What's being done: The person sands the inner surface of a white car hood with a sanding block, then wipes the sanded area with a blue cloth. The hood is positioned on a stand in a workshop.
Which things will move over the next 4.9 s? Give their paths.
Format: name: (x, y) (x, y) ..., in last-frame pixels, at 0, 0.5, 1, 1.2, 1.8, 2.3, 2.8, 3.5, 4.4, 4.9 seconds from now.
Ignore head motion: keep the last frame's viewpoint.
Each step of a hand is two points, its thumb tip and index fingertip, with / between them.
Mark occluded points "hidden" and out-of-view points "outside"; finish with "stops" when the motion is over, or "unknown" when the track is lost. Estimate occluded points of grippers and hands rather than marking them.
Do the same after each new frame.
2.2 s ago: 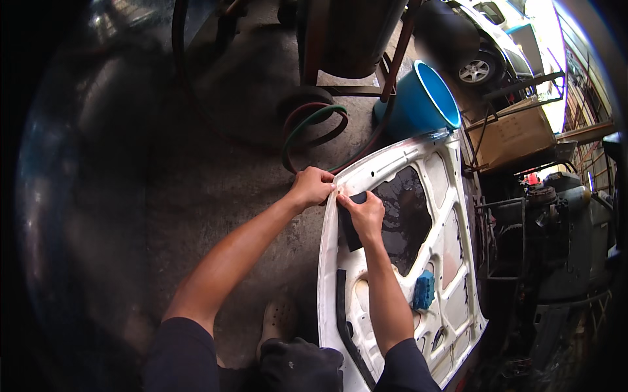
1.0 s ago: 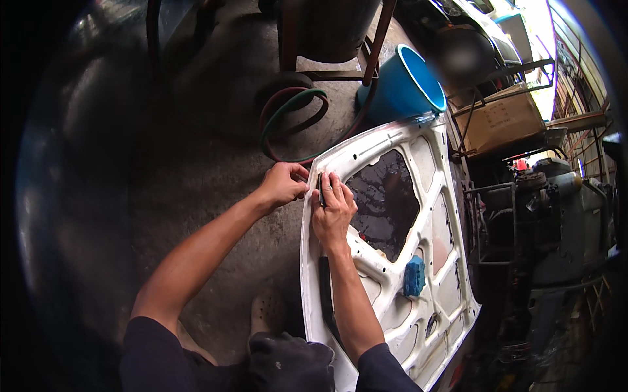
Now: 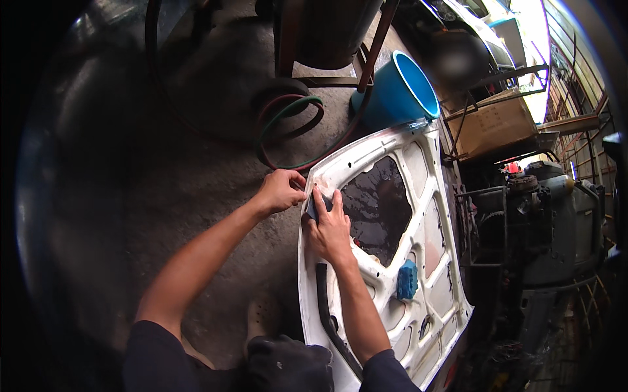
dark sandpaper-wrapped sanding block: (318, 206) (314, 207) (327, 205) (327, 222) (322, 198) (318, 202) (319, 198) (319, 198) (321, 188) (322, 186)
left hand: (305, 197)/(304, 189) (303, 196)/(301, 189) (326, 214)/(329, 200) (326, 218)/(328, 211) (299, 179)/(298, 173) (306, 180)/(302, 177) (304, 180)/(302, 176) (303, 181)/(304, 180) stops
right hand: (305, 216)/(316, 189) (308, 216)/(318, 194) (327, 213)/(320, 212) (319, 231)/(317, 224) (306, 202)/(316, 189) (307, 201)/(315, 190) (307, 201)/(314, 187) stops

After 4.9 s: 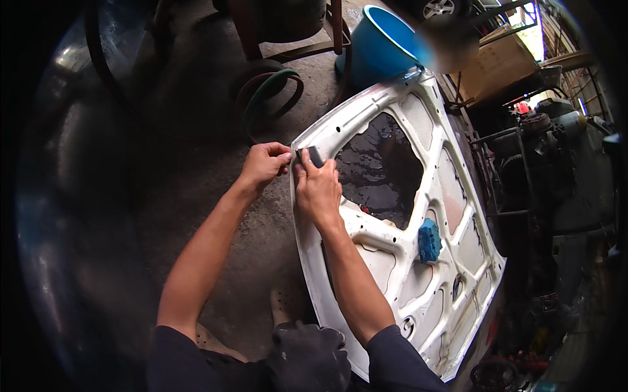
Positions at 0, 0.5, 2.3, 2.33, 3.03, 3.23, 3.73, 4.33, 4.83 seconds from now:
dark sandpaper-wrapped sanding block: (311, 158) (310, 165) (311, 176) (311, 174) (313, 162) stops

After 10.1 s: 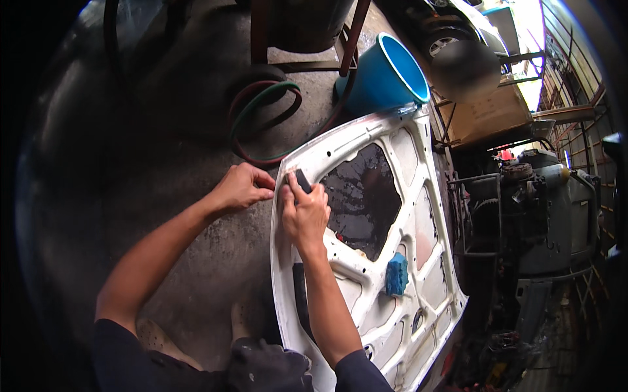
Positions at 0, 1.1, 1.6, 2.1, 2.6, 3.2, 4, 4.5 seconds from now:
dark sandpaper-wrapped sanding block: (299, 181) (302, 177) (303, 177) (301, 189) (300, 190) (299, 193) (296, 196) (296, 190)

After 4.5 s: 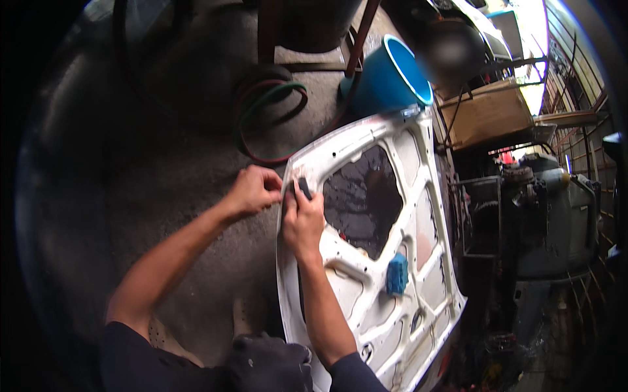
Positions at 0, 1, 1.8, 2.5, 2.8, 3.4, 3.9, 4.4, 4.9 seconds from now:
dark sandpaper-wrapped sanding block: (301, 189) (300, 186) (299, 186) (305, 171) (308, 171) (306, 175) (307, 171) (307, 179) (304, 190)

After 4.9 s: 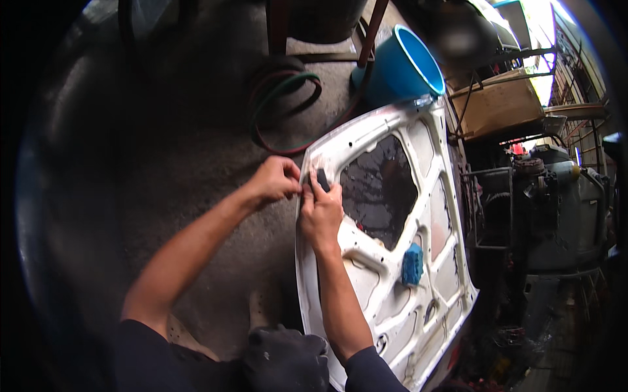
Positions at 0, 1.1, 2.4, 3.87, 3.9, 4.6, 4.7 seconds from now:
dark sandpaper-wrapped sanding block: (321, 180) (322, 182) (319, 181) (401, 286) (401, 287) (348, 232) (331, 211)
left hand: (301, 189)/(299, 183) (303, 188)/(301, 181) (299, 190)/(297, 184) (294, 185)/(310, 166) (293, 183)/(311, 164) (291, 160)/(294, 139) (296, 162)/(297, 143)
right hand: (307, 181)/(311, 166) (311, 184)/(313, 170) (306, 181)/(310, 166) (424, 282)/(405, 265) (423, 282)/(405, 266) (336, 243)/(344, 221) (323, 216)/(330, 192)

